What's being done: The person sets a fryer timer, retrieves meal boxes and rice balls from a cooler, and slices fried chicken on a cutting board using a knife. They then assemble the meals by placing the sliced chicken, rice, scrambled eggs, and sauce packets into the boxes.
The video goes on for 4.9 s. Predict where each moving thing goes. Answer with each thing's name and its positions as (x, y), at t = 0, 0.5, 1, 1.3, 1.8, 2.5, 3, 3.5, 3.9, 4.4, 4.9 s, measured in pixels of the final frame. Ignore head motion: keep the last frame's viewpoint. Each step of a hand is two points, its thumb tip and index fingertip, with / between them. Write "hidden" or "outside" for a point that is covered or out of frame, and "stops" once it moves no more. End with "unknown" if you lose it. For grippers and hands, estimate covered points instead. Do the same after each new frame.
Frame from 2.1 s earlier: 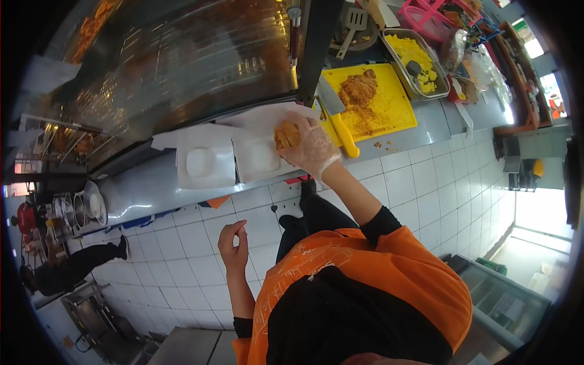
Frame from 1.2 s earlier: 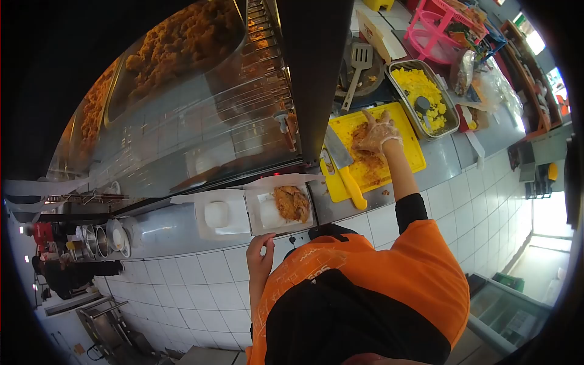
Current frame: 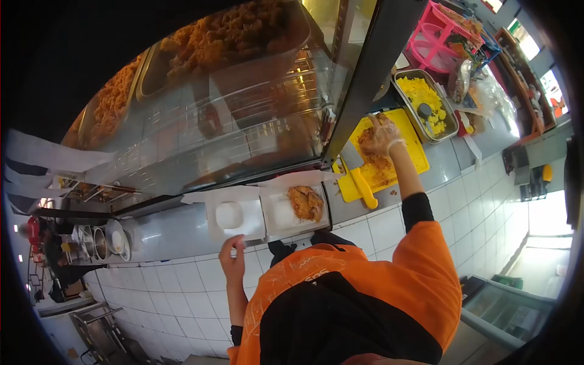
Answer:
meal box with blue and orange print: (294, 206) (294, 206) (294, 206) (294, 206) (294, 206) (289, 206) (283, 216) (462, 232) (449, 153) (454, 149) (454, 149)
second meal box with blue and orange print: (235, 214) (235, 214) (231, 218) (237, 215) (239, 217) (237, 214) (224, 220) (372, 204) (375, 188) (367, 147) (423, 135)
sliced fried chicken portion: (306, 203) (306, 203) (306, 203) (306, 203) (306, 203) (300, 202) (293, 227) (468, 234) (454, 154) (463, 147) (463, 147)
second sliced fried chicken portion: (372, 142) (390, 148) (240, 217) (251, 215) (251, 215) (252, 216) (238, 221) (386, 213) (391, 190) (385, 149) (455, 130)
red meal box with white lid: (467, 123) (467, 123) (467, 123) (467, 123) (467, 123) (467, 123) (467, 123) (467, 123) (467, 123) (461, 123) (450, 141)
left hand: (240, 241)/(241, 237) (247, 247)/(248, 243) (213, 218)/(208, 208) (213, 214)/(216, 211) (213, 214)/(204, 208) (206, 214)/(205, 207) (198, 223)/(196, 215) (360, 204)/(359, 194) (369, 191)/(365, 183) (370, 158)/(361, 149) (483, 160)/(480, 150)
right hand: (364, 144)/(372, 116) (384, 140)/(387, 126) (248, 239)/(238, 233) (349, 164)/(346, 158) (383, 122)/(383, 114) (314, 213)/(319, 202) (321, 230)/(325, 224) (476, 238)/(472, 237) (463, 168)/(461, 158) (474, 124)/(472, 120) (469, 139)/(467, 131)

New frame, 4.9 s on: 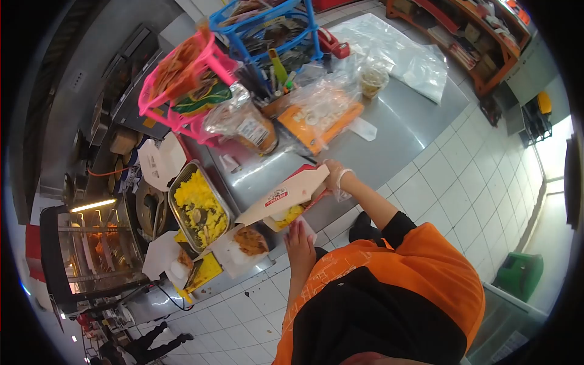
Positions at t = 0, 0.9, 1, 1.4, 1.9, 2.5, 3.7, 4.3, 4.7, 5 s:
meal box with blue and orange print: (241, 248) (241, 248) (241, 248) (234, 247) (281, 215) (246, 170) stops
second meal box with blue and orange print: (175, 265) (175, 265) (175, 265) (175, 265) (181, 264) (199, 297) (247, 244) stops
sliced fried chicken portion: (250, 241) (250, 241) (250, 241) (262, 228) (275, 213) (272, 165) stops
second sliced fried chicken portion: (185, 260) (185, 260) (185, 260) (185, 260) (187, 258) (204, 293) (262, 228) stops
red meal box with white lid: (290, 201) (399, 95) (398, 98) (401, 91) stops
white paper order slip: (306, 230) (408, 132) stops
grey measuring scoop: (199, 216) (199, 216) (199, 216) (199, 216) (199, 216) (195, 216) (202, 240) (194, 225) (201, 242) (202, 237)
left hand: (309, 238)/(301, 222) (404, 119)/(385, 108) (407, 124)/(386, 111) (259, 223)/(240, 220) (172, 280)/(167, 281) (188, 309)/(186, 302) (201, 255)/(197, 249) (201, 255)/(198, 250) (200, 255)/(198, 249) (201, 258)/(197, 254)
right hand: (324, 183)/(320, 170) (427, 88)/(425, 84) (424, 88)/(422, 83) (366, 151)/(361, 141) (302, 200)/(298, 193) (199, 233)/(191, 220) (201, 247)/(199, 241) (195, 238)/(189, 230) (199, 255)/(196, 240) (205, 250)/(197, 240)

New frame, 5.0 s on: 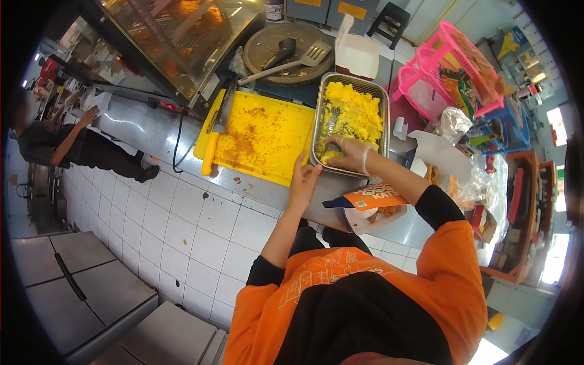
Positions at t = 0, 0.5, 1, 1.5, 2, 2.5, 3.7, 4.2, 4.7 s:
grey measuring scoop: (333, 148) (438, 164) (363, 217) (362, 103) (344, 142) (345, 143) (331, 133) (335, 129) (335, 140)
scoopful of scrambled egg: hidden (441, 164) (355, 221) stops
left hand: (318, 165)/(306, 152) (366, 234)/(378, 220) (350, 220)/(356, 195) (343, 171)/(318, 131) (349, 171)/(319, 128) (346, 177)/(320, 127) (321, 238)/(286, 219) (318, 241)/(288, 226) (316, 236)/(293, 222)
right hand: (331, 164)/(329, 145) (440, 171)/(434, 150) (371, 229)/(367, 213) (377, 110)/(370, 96) (347, 152)/(342, 138) (343, 154)/(344, 136) (345, 148)/(346, 129) (352, 151)/(350, 130) (360, 158)/(352, 146)

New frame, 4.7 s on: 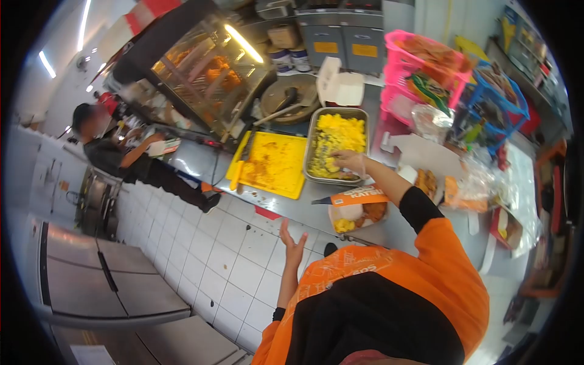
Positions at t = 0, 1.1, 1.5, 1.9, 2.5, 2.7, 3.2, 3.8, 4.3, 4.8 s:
second meal box with blue and orange print: (358, 211) (358, 211) (358, 211) (358, 211) (350, 209) (346, 210) (348, 209) (348, 208) (367, 207) (394, 209)
grey measuring scoop: (334, 162) (440, 187) (426, 184) (403, 165) (327, 145) stops
second scoopful of scrambled egg: hidden (444, 183) (433, 180) (402, 167) (399, 160) (399, 160) (402, 160) (403, 168) stops
left hand: (307, 235)/(287, 221) (417, 187)/(409, 168) (416, 185)/(408, 173) (391, 214)/(396, 197) (319, 216)/(320, 207) (315, 214)/(316, 205) (318, 213)/(318, 204) (317, 213)/(319, 203) (337, 206)/(337, 200) (368, 197)/(366, 193)
right hand: (334, 166)/(331, 158) (443, 195)/(453, 176) (431, 189)/(445, 171) (418, 172)/(415, 151) (406, 157)/(404, 146) (418, 166)/(415, 160) (400, 165)/(405, 159) (400, 142)/(398, 139) (468, 126)/(463, 129) (477, 138)/(478, 137)

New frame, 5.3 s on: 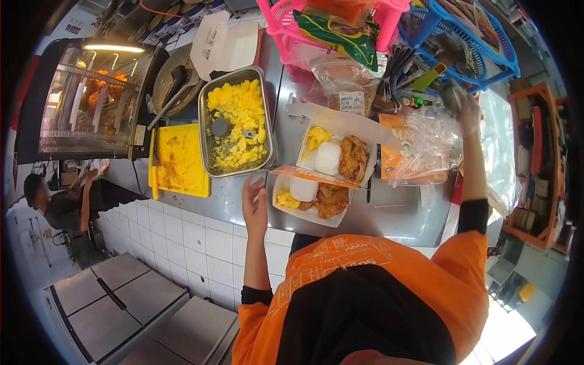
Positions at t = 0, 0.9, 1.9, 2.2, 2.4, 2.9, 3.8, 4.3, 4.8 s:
green sauce packet: (452, 99) (360, 169) (360, 169) (360, 169) (360, 169) (360, 169) hidden hidden hidden
red-brown sauce packet: hidden hidden (475, 0) (382, 109) (356, 138) (300, 198) hidden hidden hidden
small clear plastic cup: (470, 160) (470, 160) (470, 160) (470, 160) (470, 160) (469, 155) (296, 111) stops
left hand: (264, 189)/(252, 176) (295, 226)/(295, 208) (284, 215)/(291, 209) (262, 230)/(268, 226) (265, 229)/(272, 226) (298, 212)/(287, 191) (222, 272)/(207, 265) (141, 273)/(132, 268) (77, 210)/(68, 204)
right hand: (461, 107)/(456, 87) (404, 124)/(392, 103) outside (397, 131)/(405, 99) (323, 216)/(329, 205) (475, 149)/(477, 145) (282, 109)/(285, 100) (162, 153)/(161, 133) (108, 172)/(104, 169)

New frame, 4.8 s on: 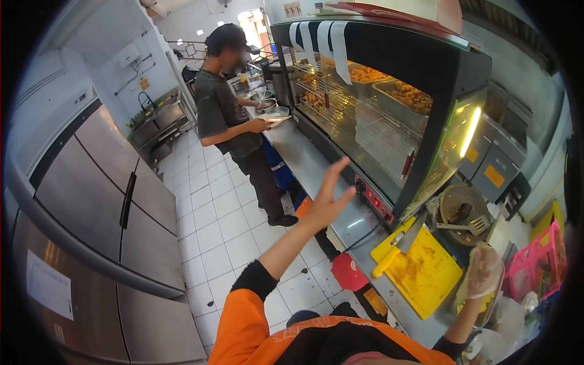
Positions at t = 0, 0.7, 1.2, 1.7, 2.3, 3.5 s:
second white paper order slip: (339, 51) (342, 67) (398, 362) outside outside hidden
left hand: (353, 190)/(344, 161) (346, 87)/(345, 81) (398, 363)/(399, 364) outside (373, 288)/(372, 294) (343, 33)/(343, 30)
right hand: (478, 254)/(482, 251) (400, 362)/(404, 362) outside outside/(482, 363) (414, 356)/(416, 353) (376, 155)/(397, 146)

